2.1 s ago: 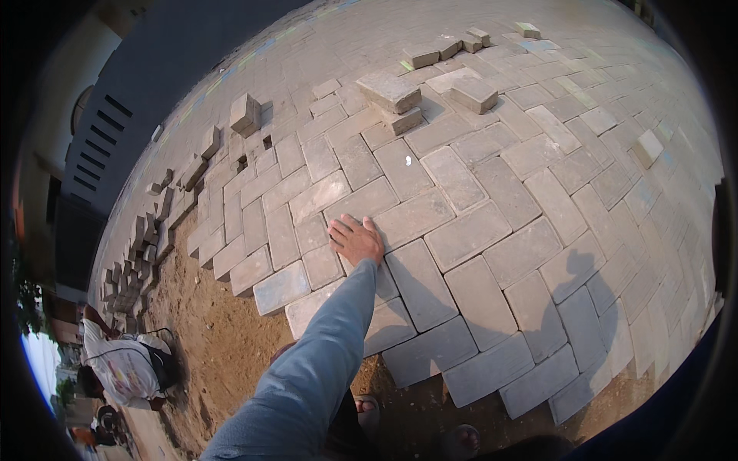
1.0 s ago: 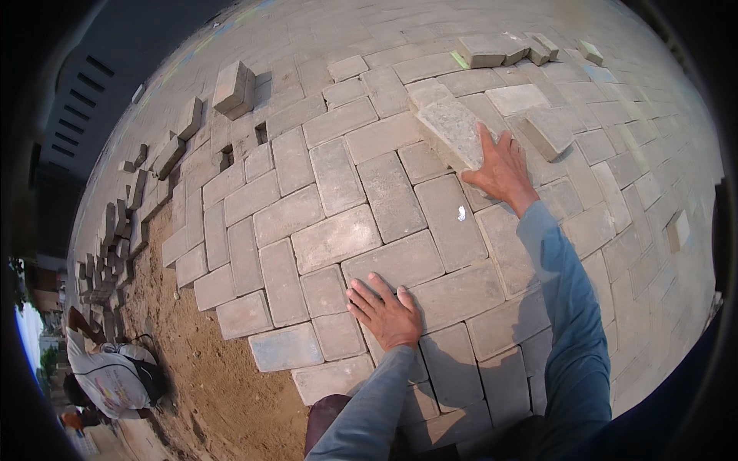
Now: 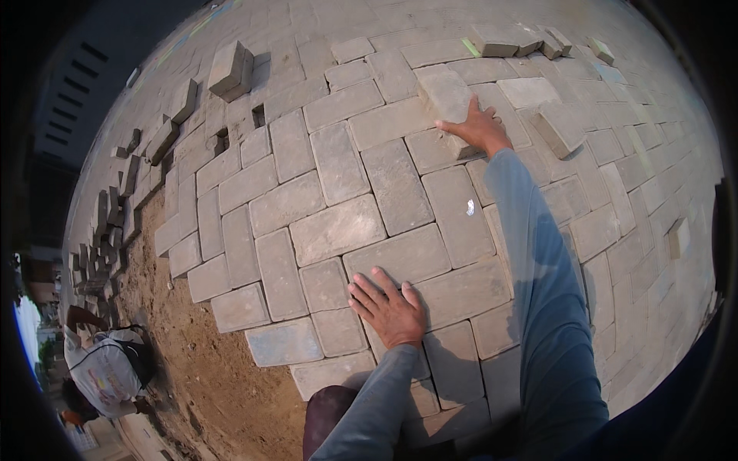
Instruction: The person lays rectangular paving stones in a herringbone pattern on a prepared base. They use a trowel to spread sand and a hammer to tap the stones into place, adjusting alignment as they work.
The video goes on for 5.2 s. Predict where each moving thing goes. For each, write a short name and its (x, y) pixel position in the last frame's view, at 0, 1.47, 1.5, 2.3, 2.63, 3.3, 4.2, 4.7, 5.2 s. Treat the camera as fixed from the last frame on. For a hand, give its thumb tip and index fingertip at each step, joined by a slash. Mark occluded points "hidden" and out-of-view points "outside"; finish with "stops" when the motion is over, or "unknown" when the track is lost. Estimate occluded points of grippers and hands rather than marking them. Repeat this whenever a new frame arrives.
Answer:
gray rectangular paving stone: (452, 107) (505, 383) (507, 388) (579, 453) (576, 437) (577, 445) stops
left hand: (406, 286)/(373, 270) (454, 411)/(444, 356) (454, 420)/(444, 366) (429, 414)/(419, 369) (448, 410)/(439, 369) (494, 413)/(495, 376) (495, 409)/(495, 373) (493, 412)/(495, 375) (475, 417)/(474, 376)
right hand: (448, 129)/(483, 93) (480, 403)/(520, 365) (479, 405)/(523, 368) (581, 446)/(588, 446) (575, 427)/(584, 432) outside outside outside (572, 460)/(565, 458)

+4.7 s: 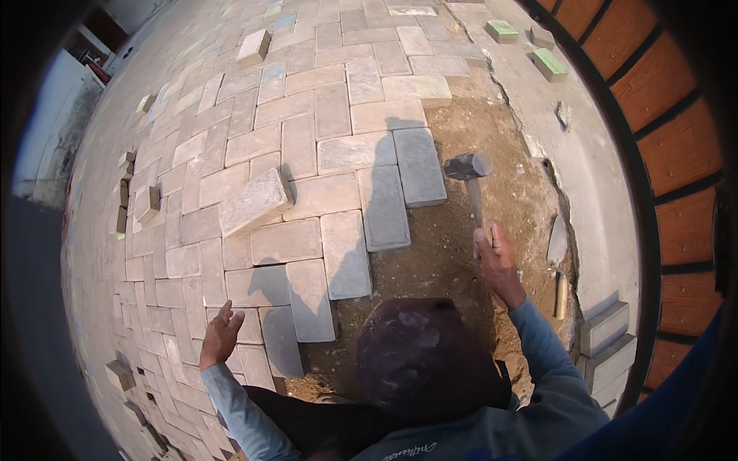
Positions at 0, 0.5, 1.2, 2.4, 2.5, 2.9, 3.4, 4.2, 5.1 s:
gray rectangular paving stone: (256, 202) (256, 202) (256, 202) (256, 202) (256, 202) (256, 202) (256, 202) (256, 202) (314, 207)
hammer with wooden handle: (470, 182) (447, 143) (463, 120) (499, 188) (504, 177) (562, 133) (586, 191) (579, 199) (597, 188)
left hand: (240, 314)/(226, 303) (222, 333)/(208, 323) (184, 311)/(177, 295) (266, 237)/(272, 236) (263, 244)/(267, 243) (217, 253)/(211, 245) (231, 234)/(213, 221) (268, 236)/(241, 191) (333, 224)/(289, 210)
right hand: (474, 232)/(475, 237) (458, 165)/(455, 176) (464, 155)/(464, 165) (511, 204)/(507, 217) (514, 197)/(512, 213) (566, 151)/(563, 164) (590, 218)/(597, 218) (588, 230)/(595, 227) (578, 196)/(580, 183)

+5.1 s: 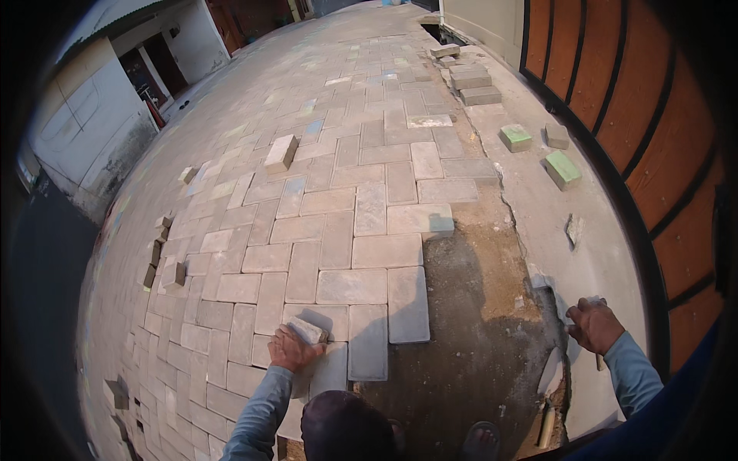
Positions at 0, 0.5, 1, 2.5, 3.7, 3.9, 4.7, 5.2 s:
gray rectangular paving stone: (306, 332) (321, 354) (377, 307) (435, 265) (442, 267) stops
hammer with wooden handle: (596, 313) (591, 320) (591, 320) (591, 320) (583, 294) (537, 247) (432, 242) (476, 254)
left hand: (323, 349)/(286, 328) (329, 338)/(286, 308) (327, 315)/(304, 304) (326, 323)/(306, 309) stops
right hand: (570, 332)/(575, 317) (461, 365)/(463, 350) (368, 337)/(391, 301) (433, 270)/(447, 253) (601, 299)/(609, 296) (556, 268)/(565, 277) (446, 264)/(459, 265) (488, 264)/(487, 275)

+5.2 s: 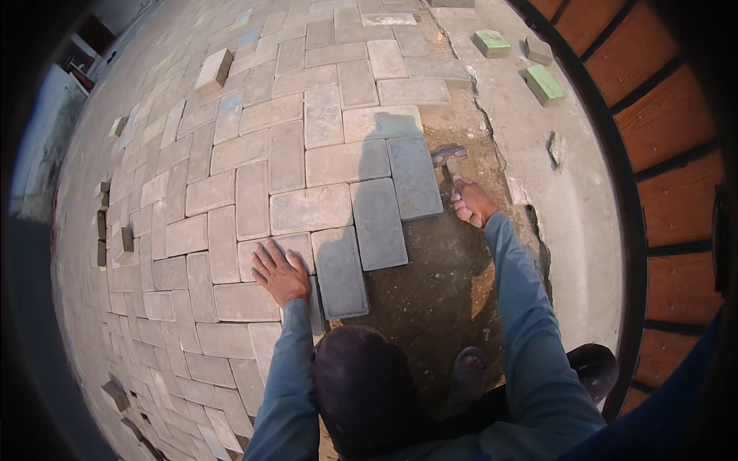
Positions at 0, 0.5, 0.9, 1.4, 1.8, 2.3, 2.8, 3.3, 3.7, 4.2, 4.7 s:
pointed trowel with wooden handle: (534, 298) (534, 298) (534, 298) (534, 298) (534, 298) (534, 298) (489, 303) (463, 251) (470, 261) (478, 186) (463, 150)
hammer with wooden handle: (451, 163) (431, 127) (443, 148) (485, 165) (594, 238) (592, 252) stops
right hand: (463, 173)/(462, 186) (434, 169)/(447, 171) (449, 172)/(447, 186) (503, 189)/(511, 196) (600, 262)/(606, 260) (520, 351)/(537, 337) (509, 342)/(516, 328) (507, 260)/(505, 251) (511, 271)/(512, 257) (476, 207)/(479, 214) (468, 167)/(473, 167)

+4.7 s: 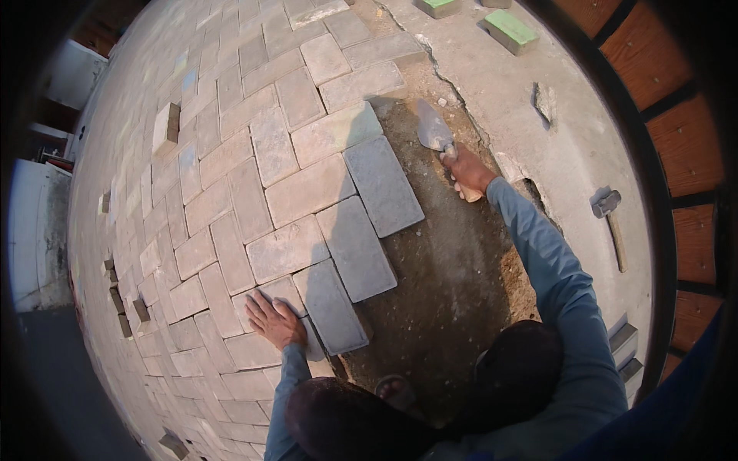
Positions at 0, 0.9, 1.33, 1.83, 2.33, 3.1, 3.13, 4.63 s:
pointed trowel with wooden handle: (436, 133) (400, 137) (453, 139) (437, 125) (449, 156) (528, 229) (536, 232) (426, 142)
right hand: (445, 153)/(452, 150) (415, 159)/(422, 157) (456, 172)/(468, 163) (439, 153)/(449, 151) (456, 189)/(466, 188) (531, 264)/(541, 255) (534, 264)/(544, 257) (445, 179)/(456, 171)

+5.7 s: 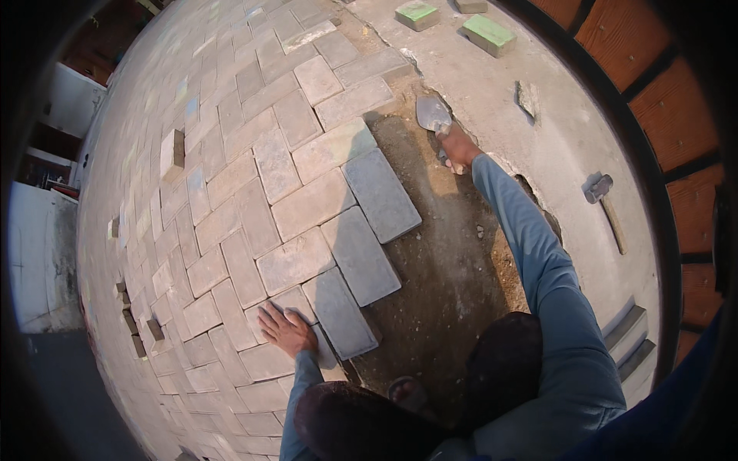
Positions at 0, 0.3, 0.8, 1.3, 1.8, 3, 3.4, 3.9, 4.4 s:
pointed trowel with wooden handle: (435, 116) (413, 109) (415, 123) (400, 159) (411, 177) (575, 124) (574, 128) (569, 129) (577, 137)
right hand: (427, 134)/(436, 140) (409, 121)/(419, 128) (420, 137)/(431, 136) (421, 177)/(425, 171) (438, 195)/(443, 182) (562, 159)/(573, 144) (551, 163)/(564, 141) (548, 168)/(550, 150) (561, 184)/(558, 168)

